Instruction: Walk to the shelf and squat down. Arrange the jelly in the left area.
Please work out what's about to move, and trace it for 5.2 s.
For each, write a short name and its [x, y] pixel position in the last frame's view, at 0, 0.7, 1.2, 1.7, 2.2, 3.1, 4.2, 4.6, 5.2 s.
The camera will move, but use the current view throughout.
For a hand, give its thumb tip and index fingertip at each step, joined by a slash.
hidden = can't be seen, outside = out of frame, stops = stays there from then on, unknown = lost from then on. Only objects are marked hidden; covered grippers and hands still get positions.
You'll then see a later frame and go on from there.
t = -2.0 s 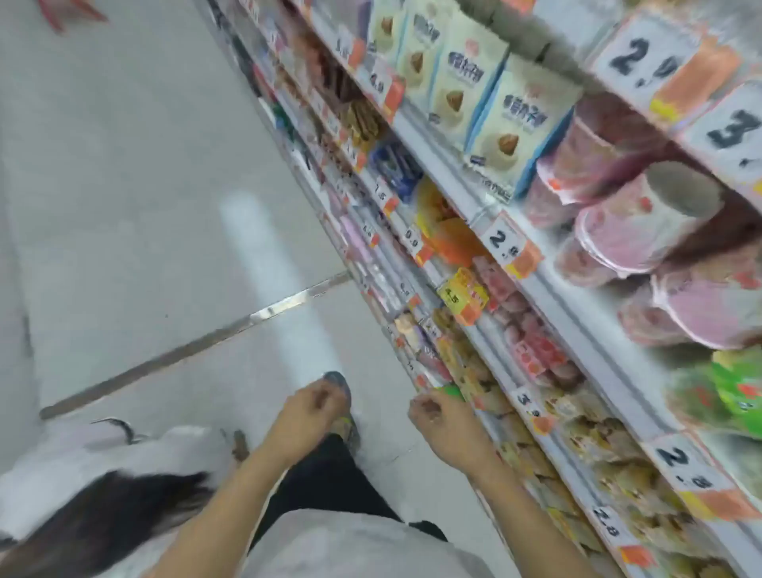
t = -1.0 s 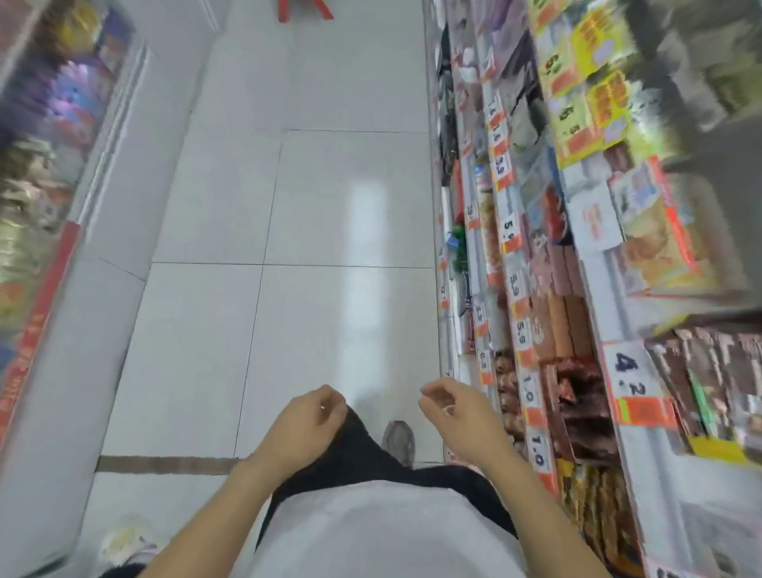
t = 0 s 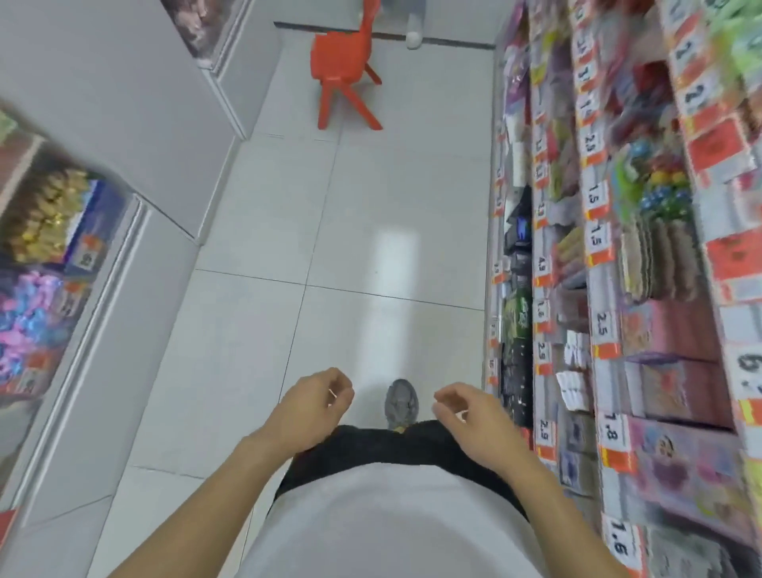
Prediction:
left hand: [349, 388]/[350, 394] [282, 68]/[285, 72] outside outside outside [193, 11]/[169, 9] [199, 3]/[184, 1] [198, 13]/[189, 4] outside
right hand: [436, 404]/[432, 398] [341, 51]/[341, 57] outside outside outside [201, 10]/[178, 8] outside [198, 29]/[194, 33] [191, 10]/[191, 9]

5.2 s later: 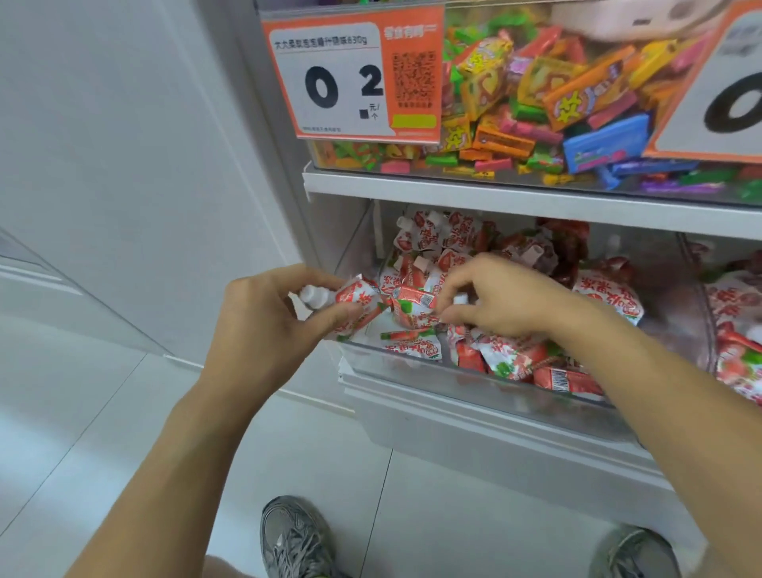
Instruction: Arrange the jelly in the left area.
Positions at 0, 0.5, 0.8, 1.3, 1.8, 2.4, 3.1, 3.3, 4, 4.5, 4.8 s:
red and white jelly pouch: [352, 304] [387, 320] [384, 320] [377, 315] [391, 323] [399, 333] stops
red and white jelly pouch: [413, 346] [397, 340] [403, 344] [394, 345] [404, 343] [395, 345] stops
red and white jelly pouch: hidden hidden hidden hidden [417, 297] [417, 297] [405, 271] [409, 283] [393, 275] [391, 295] [394, 311]
left hand: [365, 305]/[351, 290] [402, 323]/[385, 313] [393, 317]/[374, 308] [387, 312]/[366, 303] [392, 320]/[390, 315] [393, 323]/[400, 325] [412, 282]/[386, 248] [431, 301]/[422, 261] [405, 324]/[393, 319] [395, 325]/[389, 320] [398, 318]/[383, 277]
right hand: [436, 316]/[439, 318] [412, 356]/[412, 341] [424, 356]/[409, 353] [420, 356]/[408, 345] [415, 353]/[421, 327] [416, 282]/[414, 257] [416, 290]/[415, 252] [409, 289]/[422, 251] [390, 298]/[397, 258] [392, 312]/[409, 304] [410, 314]/[400, 316]

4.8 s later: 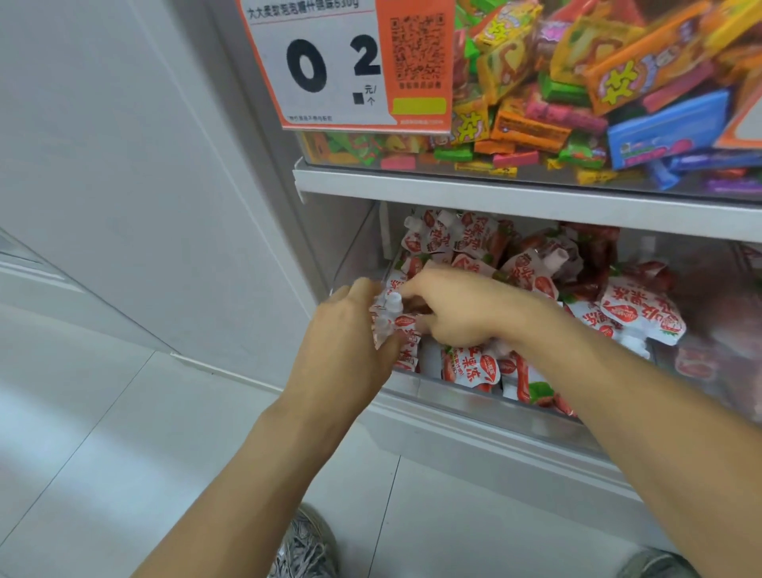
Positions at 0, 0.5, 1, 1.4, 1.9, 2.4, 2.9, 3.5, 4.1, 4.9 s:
red and white jelly pouch: hidden [449, 289] [387, 294] [358, 326] [358, 325] [369, 315] [355, 317] [346, 295] [336, 265] [395, 302]
left hand: [404, 330]/[388, 284] [419, 330]/[413, 289] [399, 306]/[385, 279] [371, 341]/[359, 310] [373, 339]/[362, 304] [391, 330]/[376, 292] [368, 332]/[355, 298] [348, 287]/[316, 303] [337, 255]/[304, 269] [354, 301]/[348, 275]
right hand: [417, 324]/[407, 325] [437, 322]/[436, 262] [437, 269]/[428, 259] [416, 314]/[390, 264] [460, 298]/[446, 278] [472, 270]/[494, 272] [421, 309]/[395, 270] [400, 264]/[427, 265] [406, 304]/[406, 295] [422, 239]/[459, 256]

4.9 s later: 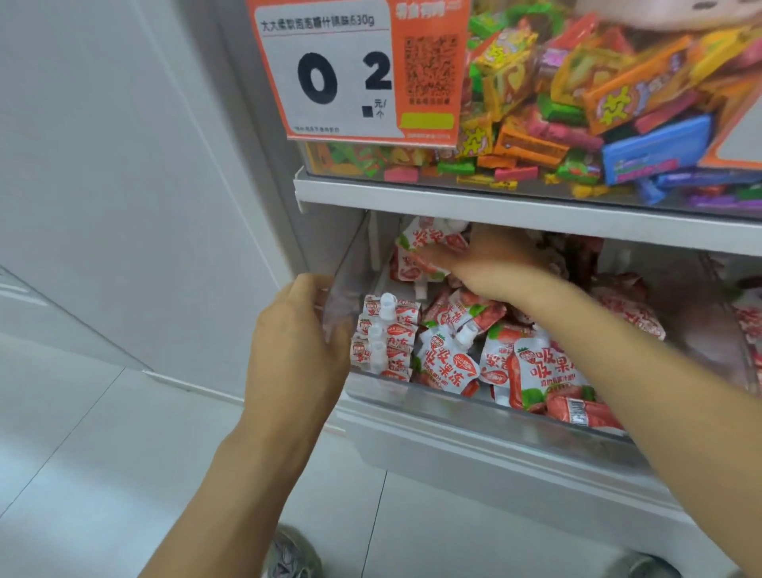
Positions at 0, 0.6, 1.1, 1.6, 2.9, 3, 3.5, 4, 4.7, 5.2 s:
red and white jelly pouch: [429, 247] [391, 292] stops
red and white jelly pouch: hidden [410, 248] [406, 258] [409, 247] [400, 273] stops
red and white jelly pouch: hidden hidden hidden hidden [414, 242] [412, 242] [411, 240] [417, 251] [411, 253] [402, 257]
left hand: [349, 311]/[343, 285] [357, 311]/[339, 286] [358, 311]/[341, 288] [361, 312]/[341, 288] [352, 311]/[340, 287] [353, 308]/[339, 288] [420, 286]/[410, 272] [425, 286]/[427, 254] [423, 309]/[408, 253] [415, 333]/[397, 265]
right hand: [414, 250]/[450, 266] [417, 301]/[391, 287] [422, 261]/[396, 227] [400, 239]/[421, 258] [405, 271]/[410, 240] [403, 276]/[407, 237] [417, 265]/[421, 243] [422, 265]/[420, 243] [402, 246]/[407, 239] [410, 267]/[404, 255]

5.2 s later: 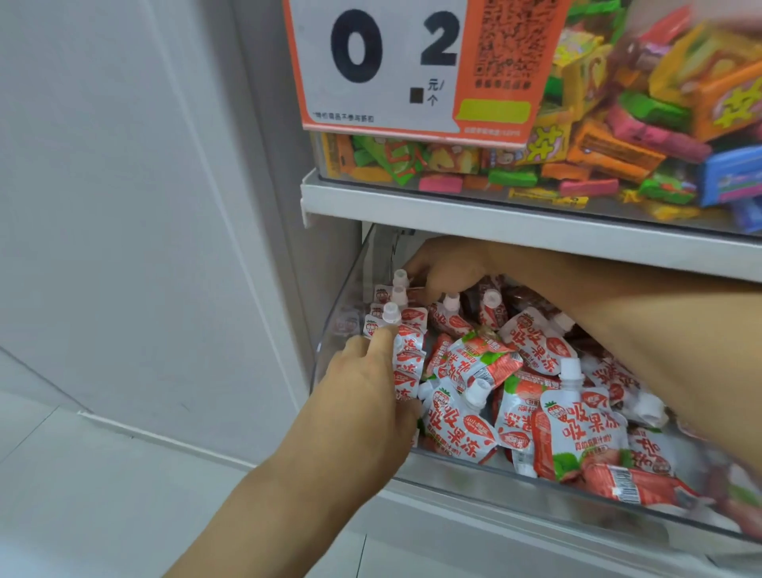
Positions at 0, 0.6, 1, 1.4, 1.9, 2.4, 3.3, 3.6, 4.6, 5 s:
red and white jelly pouch: [451, 317] [475, 303] [600, 344] [480, 269] [415, 279] hidden hidden hidden hidden hidden
red and white jelly pouch: [460, 423] [460, 423] [469, 431] [448, 373] [438, 399] [451, 377] [406, 260] [395, 264] [406, 272] [405, 271]
left hand: [428, 377]/[407, 297] [471, 364]/[466, 340] [488, 424]/[485, 387] [443, 363]/[410, 344] [459, 401]/[418, 373] [462, 370]/[431, 335] [333, 354]/[342, 330] [329, 356]/[339, 324] stops
right hand: [412, 300]/[403, 287] [495, 308]/[495, 299] [607, 329]/[602, 323] [495, 256]/[496, 244] [433, 279]/[410, 266] [460, 384]/[444, 340] [427, 269]/[412, 249] [426, 285]/[412, 269] [413, 269]/[418, 243] [410, 275]/[431, 254]

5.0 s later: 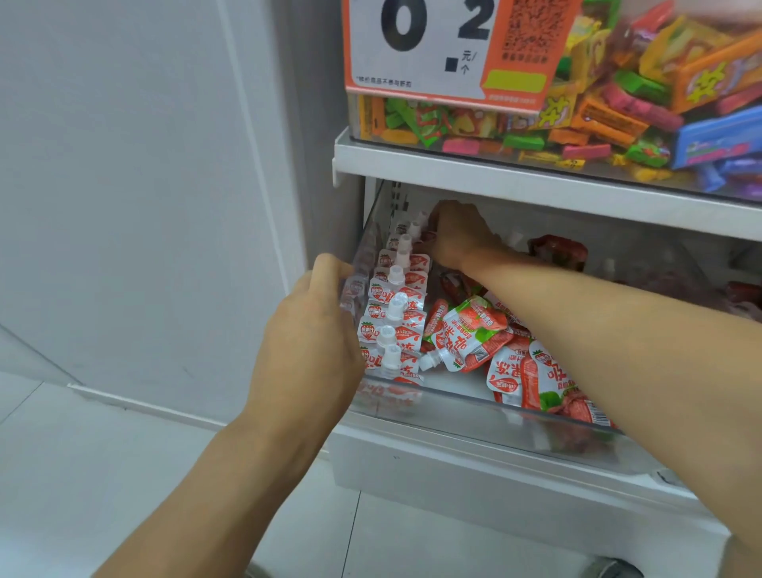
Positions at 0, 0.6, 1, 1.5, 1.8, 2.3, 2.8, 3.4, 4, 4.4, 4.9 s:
red and white jelly pouch: [469, 334] [469, 334] [469, 334] [453, 363] [500, 349] [478, 327] [463, 345] [481, 322] [414, 311] [396, 307] [407, 309]
red and white jelly pouch: [549, 381] [549, 381] [549, 381] [549, 381] [549, 381] [549, 381] [565, 376] [543, 352] [463, 327] [444, 322] [454, 329]
red and white jelly pouch: hidden hidden hidden hidden hidden [586, 367] [586, 367] [544, 364] [515, 362] [603, 315] [538, 297]
left hand: [346, 306]/[357, 280] [335, 319]/[355, 289] [349, 306]/[351, 289] [410, 294]/[418, 269] [492, 329]/[473, 312] [500, 340]/[498, 302] [491, 346]/[489, 322] [518, 310]/[514, 308] [490, 354]/[464, 296] [478, 343]/[436, 285] [488, 356]/[453, 297]
right hand: [411, 246]/[430, 226] [404, 255]/[401, 235] [403, 333]/[421, 312] [469, 370]/[456, 338] [546, 337]/[535, 270] [541, 341]/[542, 293] [571, 411]/[551, 310] [568, 342]/[560, 321] [501, 398]/[478, 326] [580, 341]/[550, 294] [503, 291]/[492, 272]

